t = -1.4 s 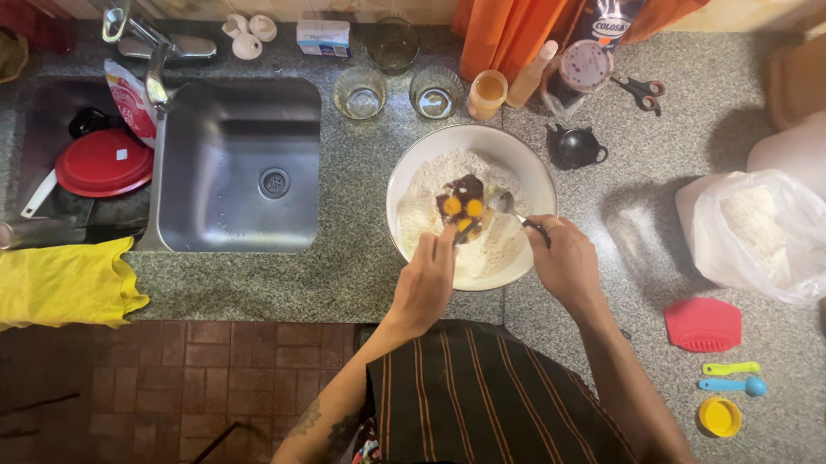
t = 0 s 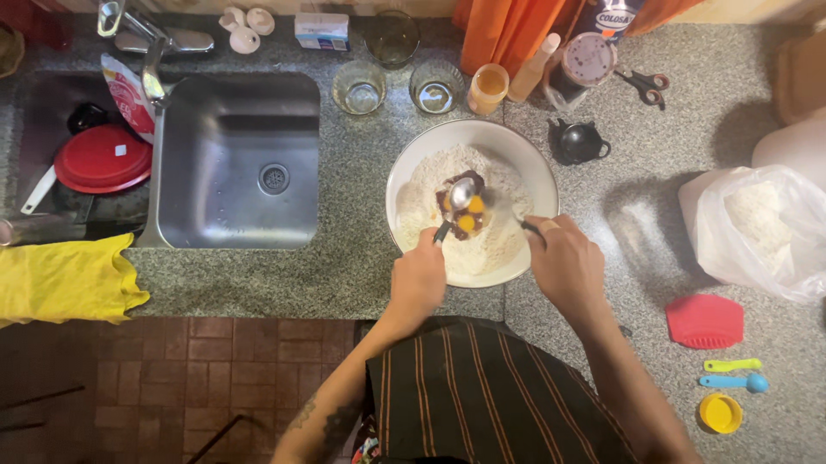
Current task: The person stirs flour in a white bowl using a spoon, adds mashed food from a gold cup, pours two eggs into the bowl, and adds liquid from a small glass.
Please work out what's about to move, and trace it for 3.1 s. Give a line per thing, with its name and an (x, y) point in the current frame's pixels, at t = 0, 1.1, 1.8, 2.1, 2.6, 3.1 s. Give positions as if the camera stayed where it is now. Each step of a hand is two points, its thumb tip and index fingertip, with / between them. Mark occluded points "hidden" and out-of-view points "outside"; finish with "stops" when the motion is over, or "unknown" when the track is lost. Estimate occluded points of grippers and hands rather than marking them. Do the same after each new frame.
metal spoon with black handle: (519, 220) (506, 215) (500, 215) (495, 222) (506, 226) (514, 220)
left hand: (436, 245)/(437, 237) (434, 259)/(448, 246) (437, 262)/(436, 253) (439, 263)/(440, 254) (432, 271)/(435, 236) (424, 272)/(420, 237)
right hand: (529, 233)/(526, 223) (518, 241)/(516, 225) (513, 238)/(510, 223) (504, 252)/(500, 234) (517, 242)/(514, 234) (531, 248)/(530, 233)

